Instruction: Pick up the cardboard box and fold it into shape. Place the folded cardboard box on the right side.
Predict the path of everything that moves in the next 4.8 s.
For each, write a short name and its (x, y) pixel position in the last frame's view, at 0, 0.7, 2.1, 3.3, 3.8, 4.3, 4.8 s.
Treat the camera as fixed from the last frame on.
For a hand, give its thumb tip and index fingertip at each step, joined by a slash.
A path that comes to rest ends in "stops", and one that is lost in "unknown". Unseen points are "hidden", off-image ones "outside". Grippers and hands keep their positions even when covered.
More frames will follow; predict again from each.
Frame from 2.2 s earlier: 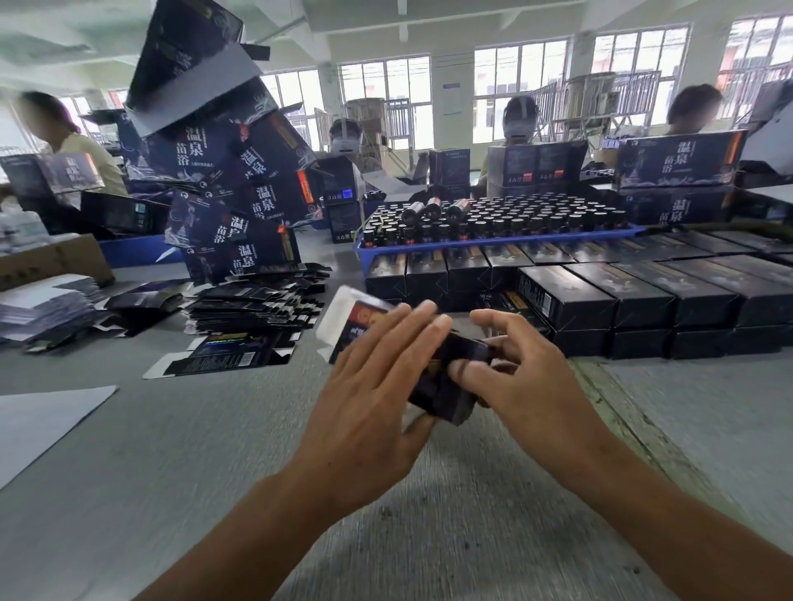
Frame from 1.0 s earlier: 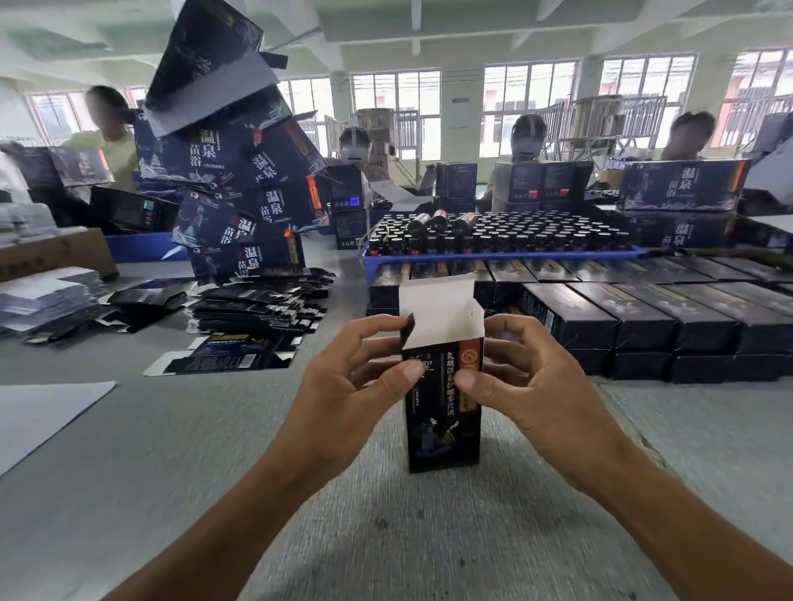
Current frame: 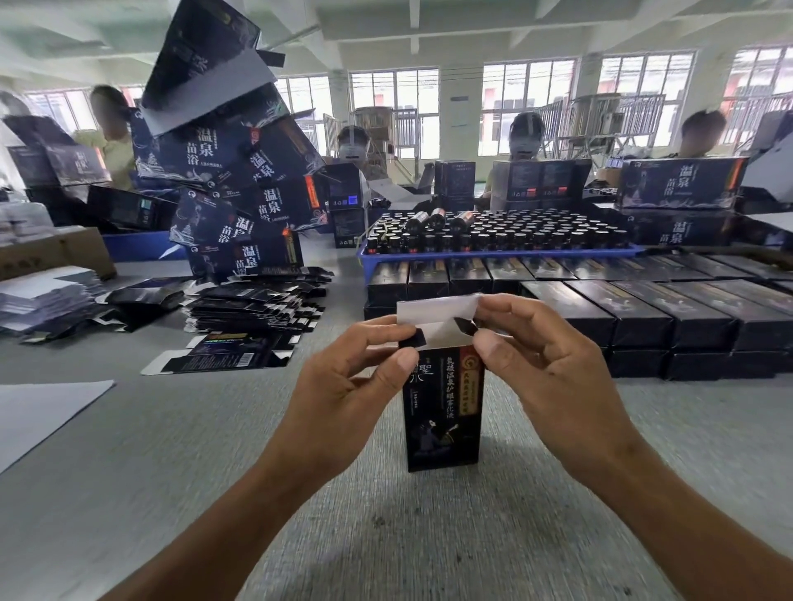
black printed cardboard box: (442, 399) (443, 398) (443, 396) (509, 311) (515, 310) stops
black printed cardboard box: (223, 353) (223, 353) (223, 353) (223, 353) (223, 353) (233, 355) (316, 411)
left hand: (407, 356)/(416, 328) (411, 356)/(415, 331) (422, 379)/(423, 330) (392, 373)/(385, 347) (323, 376)/(319, 348) (282, 369)/(261, 366) (406, 444)/(359, 365)
right hand: (479, 339)/(478, 305) (482, 339)/(475, 318) (459, 369)/(463, 321) (503, 354)/(508, 292) (427, 424)/(417, 397) (428, 419)/(417, 394) (474, 393)/(456, 370)

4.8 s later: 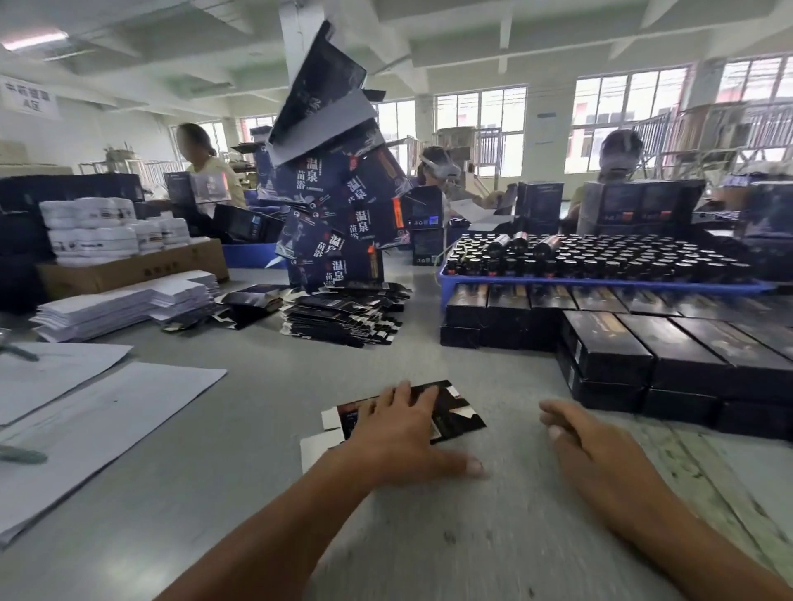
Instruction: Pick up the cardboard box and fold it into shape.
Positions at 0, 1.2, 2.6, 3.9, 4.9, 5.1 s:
black printed cardboard box: (396, 421) (464, 383) (530, 395) (521, 406) (534, 404) (539, 410)
left hand: (479, 467)/(435, 383) (499, 413)/(477, 350) (530, 455)/(544, 378) (518, 446)/(538, 386) (530, 452)/(522, 346) (532, 456)/(529, 355)
right hand: (554, 426)/(535, 400) (571, 378)/(573, 369) (567, 406)/(573, 370) (550, 426)/(556, 377) (558, 407)/(552, 396) (558, 409)/(556, 405)

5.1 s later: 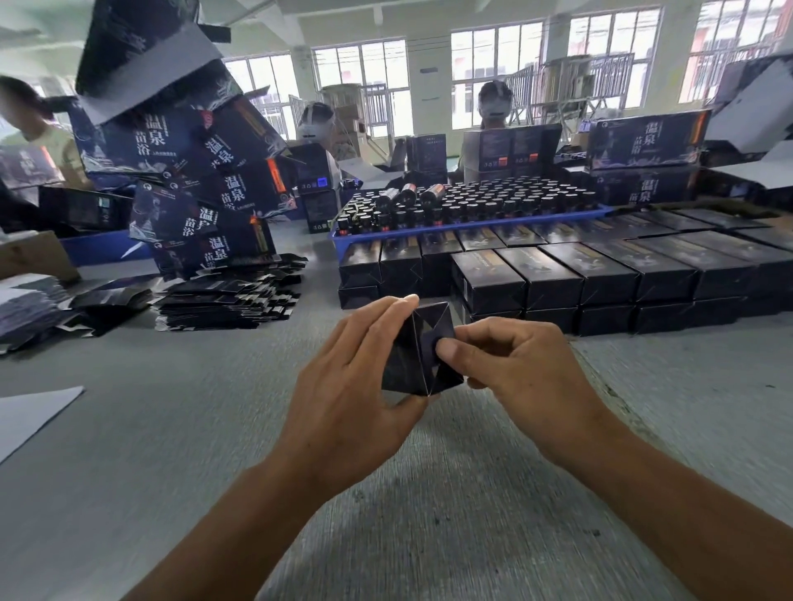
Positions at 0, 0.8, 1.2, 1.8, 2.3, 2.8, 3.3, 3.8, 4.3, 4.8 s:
black printed cardboard box: (413, 348) (415, 351) (413, 311) (429, 365) stops
left hand: (424, 395)/(407, 297) (429, 392)/(423, 297) (399, 333)/(367, 279) (411, 356)/(401, 318) (407, 343)/(386, 287) (402, 344)/(402, 299) (388, 328)/(400, 305) (393, 329)/(400, 295) (386, 327)/(395, 287) (381, 322)/(392, 291)
right hand: (440, 344)/(437, 341) (428, 356)/(437, 300) (447, 379)/(448, 331) (454, 342)/(452, 301) (452, 344)/(461, 292) (452, 327)/(438, 283) (462, 319)/(461, 277) (462, 316)/(452, 285) (463, 319)/(447, 301) (461, 320)/(443, 298)

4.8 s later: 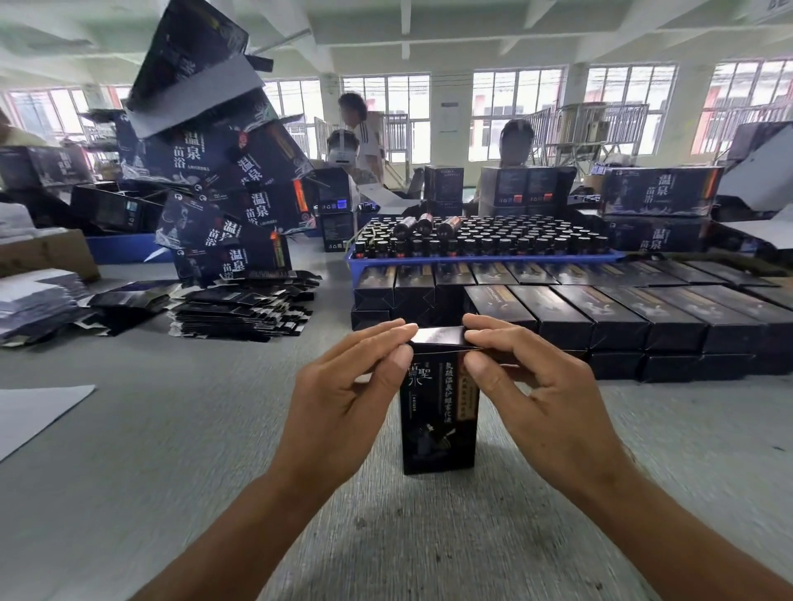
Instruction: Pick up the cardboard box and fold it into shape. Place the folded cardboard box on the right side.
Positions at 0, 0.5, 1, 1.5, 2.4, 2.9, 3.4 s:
black printed cardboard box: (439, 401) (439, 401) (393, 382) (445, 370) (445, 341) stops
left hand: (400, 352)/(412, 322) (416, 372)/(421, 333) (371, 364)/(336, 318) (367, 374)/(345, 348) (373, 386)/(364, 369) (373, 396)/(364, 379) unknown
right hand: (478, 358)/(460, 334) (477, 354)/(463, 336) (426, 447)/(417, 359) (446, 393)/(441, 360) (477, 380)/(442, 330) (475, 448)/(445, 428) unknown

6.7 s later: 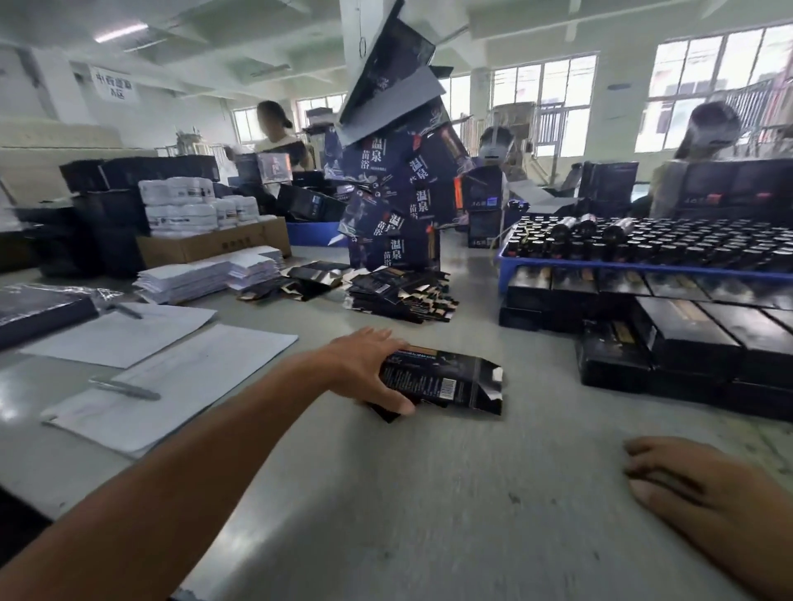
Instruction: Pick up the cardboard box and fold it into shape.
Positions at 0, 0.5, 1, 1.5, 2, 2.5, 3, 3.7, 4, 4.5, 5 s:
black printed cardboard box: hidden (444, 372) (549, 353) (585, 383) (613, 385) (606, 395) (603, 391) (591, 386) (585, 383) (591, 384) (593, 381)

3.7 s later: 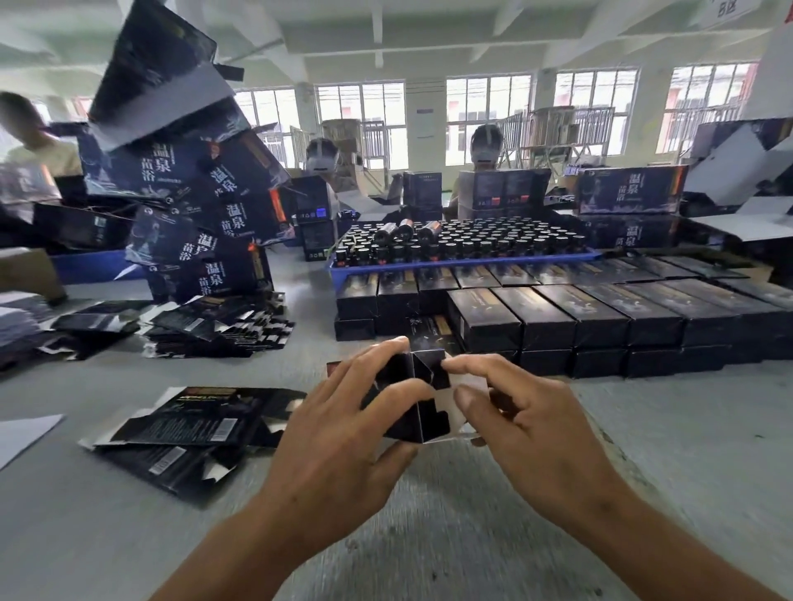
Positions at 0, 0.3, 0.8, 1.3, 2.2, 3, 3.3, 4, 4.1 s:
black printed cardboard box: (404, 397) (398, 394) (405, 394) (405, 391) (418, 400) (409, 398) (437, 422) (430, 429) (430, 432)
left hand: (416, 454)/(429, 386) (406, 447)/(428, 371) (410, 451)/(435, 380) (410, 450)/(428, 381) (443, 445)/(416, 343) (392, 376)/(389, 333) (425, 410)/(408, 358) (405, 394)/(407, 349) (395, 382)/(411, 351)
right hand: (458, 387)/(435, 363) (435, 409)/(429, 356) (443, 410)/(434, 359) (468, 393)/(447, 341) (449, 394)/(439, 383) (430, 474)/(426, 413) (456, 386)/(462, 348) (474, 375)/(447, 335) (476, 372)/(448, 346)

